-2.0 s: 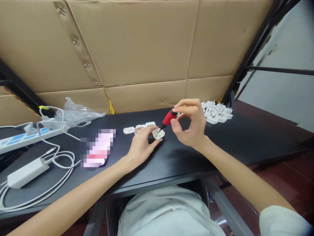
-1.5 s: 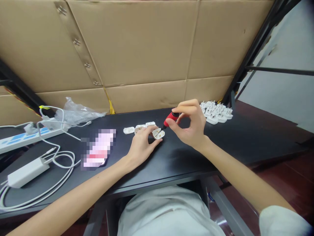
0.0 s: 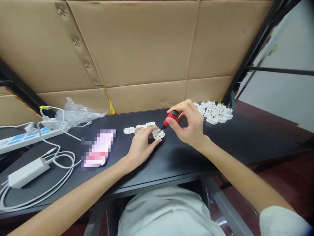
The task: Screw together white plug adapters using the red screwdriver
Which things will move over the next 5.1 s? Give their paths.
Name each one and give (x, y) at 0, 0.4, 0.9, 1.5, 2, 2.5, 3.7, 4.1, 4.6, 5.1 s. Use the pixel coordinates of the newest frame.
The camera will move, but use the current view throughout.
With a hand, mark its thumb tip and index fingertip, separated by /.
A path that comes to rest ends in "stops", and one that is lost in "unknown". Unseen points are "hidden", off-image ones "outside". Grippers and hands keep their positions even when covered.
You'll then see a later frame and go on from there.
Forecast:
red screwdriver: (168, 121) (169, 122) (169, 122) (177, 125) (170, 133) (170, 134) (171, 133) (173, 134) stops
white plug base: (158, 134) (158, 134) (156, 130) (133, 125) (124, 130) (126, 134) stops
left hand: (160, 140)/(159, 130) (160, 139)/(158, 130) (158, 135)/(157, 127) (134, 131)/(135, 123) (125, 135)/(125, 129) (126, 139)/(126, 133) (130, 139)/(127, 131) (139, 125)/(137, 117) (141, 154)/(139, 141) (142, 159)/(142, 144)
right hand: (166, 118)/(168, 116) (165, 118)/(170, 118) (169, 118)/(171, 115) (175, 128)/(177, 127) (176, 139)/(174, 140) (173, 142)/(174, 141) (171, 143)/(172, 140) (152, 148)/(154, 141) (152, 153)/(150, 140) (148, 154)/(150, 140)

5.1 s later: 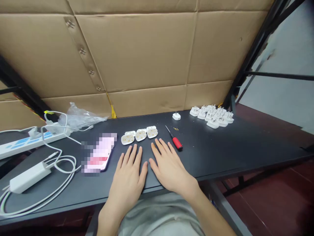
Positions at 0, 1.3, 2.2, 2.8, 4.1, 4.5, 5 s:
left hand: (144, 164)/(143, 148) (145, 164)/(142, 149) (104, 152)/(115, 140) (112, 158)/(124, 139) (144, 167)/(147, 151) (145, 166)/(148, 152) (150, 156)/(151, 143)
right hand: (150, 159)/(151, 145) (152, 157)/(151, 146) (184, 136)/(169, 129) (175, 145)/(164, 129) (151, 160)/(152, 147) (155, 136)/(151, 125) (155, 124)/(151, 124)

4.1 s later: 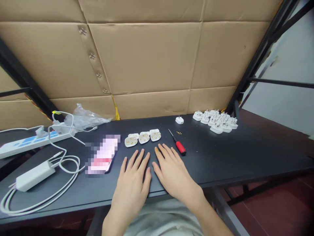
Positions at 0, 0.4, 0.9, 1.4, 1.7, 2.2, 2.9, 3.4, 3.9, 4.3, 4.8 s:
white plug base: (156, 136) (156, 136) (156, 136) (158, 136) (157, 136) (155, 128) (153, 126) (154, 123) stops
white plug cover: (154, 131) (154, 131) (154, 131) (154, 131) (158, 127) (161, 113) (158, 115) (158, 118) (158, 117) (158, 116) (160, 118)
left hand: (148, 169)/(151, 154) (148, 169)/(151, 155) (154, 158)/(155, 145) (156, 132)/(156, 132) (157, 132)/(156, 135) (156, 124)/(153, 128) (155, 124)/(152, 123) (156, 125)/(155, 119) (158, 124)/(154, 117) (160, 127)/(156, 116) (155, 120)/(154, 118)
right hand: (155, 163)/(155, 149) (160, 139)/(156, 128) (159, 127)/(155, 127) (160, 129)/(160, 133) (161, 127)/(160, 127) (164, 115)/(165, 116) (161, 118)/(162, 118) (159, 118)/(158, 119) (158, 118)/(157, 115) (156, 116)/(158, 115) (158, 117)/(158, 109)

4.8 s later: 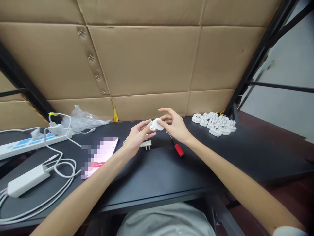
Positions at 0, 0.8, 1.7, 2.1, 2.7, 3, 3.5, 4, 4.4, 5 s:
white plug base: (154, 127) (154, 128) (153, 129) (152, 130) (153, 130) (153, 131) (154, 130) (158, 132) (161, 142) (162, 147)
white plug cover: (158, 124) (156, 126) (154, 125) (153, 127) (154, 128) (154, 129) (154, 127) (159, 136) (161, 146) (162, 151)
left hand: (154, 124)/(153, 121) (157, 128)/(156, 122) (155, 126)/(152, 128) (153, 127)/(154, 128) (155, 128)/(154, 129) (154, 128)/(154, 129) (154, 122)/(151, 124) (160, 130)/(159, 131) (162, 140)/(159, 140) (162, 146)/(158, 147)
right hand: (156, 121)/(157, 112) (157, 122)/(156, 118) (156, 129)/(154, 124) (155, 131)/(153, 126) (156, 132)/(154, 128) (155, 133)/(153, 129) (156, 130)/(154, 127) (158, 131)/(158, 132) (162, 139)/(161, 140) (173, 148)/(177, 142)

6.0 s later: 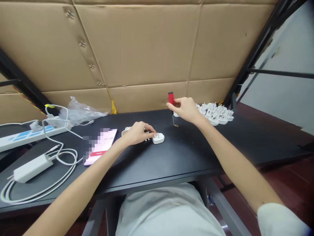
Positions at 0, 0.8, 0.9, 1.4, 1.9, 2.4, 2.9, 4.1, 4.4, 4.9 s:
red screwdriver: (172, 108) (174, 107) (174, 109) (171, 105) (173, 99) (175, 97) (174, 98) (162, 113) (160, 114) (158, 116)
small brass screw: (174, 125) (174, 125) (174, 125) (165, 125) (157, 120) (156, 118) (156, 120) (158, 135) hidden hidden
left hand: (157, 134)/(156, 136) (155, 129)/(155, 133) (155, 129)/(155, 132) (154, 128)/(155, 130) (162, 126)/(157, 120) (161, 119)/(157, 122) (160, 121)/(156, 124) (159, 141)/(158, 132) (157, 143)/(157, 132) (158, 143)/(157, 133)
right hand: (167, 104)/(171, 111) (169, 104)/(173, 108) (170, 106)/(173, 110) (167, 100)/(169, 106) (171, 90)/(171, 100) (175, 85)/(174, 98) (171, 88)/(171, 100) (153, 108)/(161, 110) (151, 111)/(159, 113) (149, 114)/(158, 115)

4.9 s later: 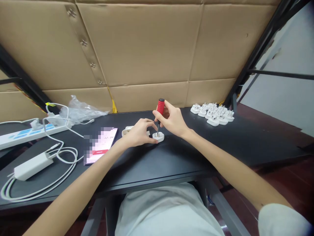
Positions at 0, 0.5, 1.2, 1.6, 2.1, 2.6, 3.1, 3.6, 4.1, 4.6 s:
right hand: (151, 113)/(159, 115) (151, 114)/(155, 101) (154, 110)/(151, 100) (160, 107)/(156, 101) (163, 107)/(157, 103) (157, 108)/(156, 104) (158, 108)/(155, 102) (153, 110)/(152, 106) (155, 109)/(150, 100) (160, 107)/(148, 97)

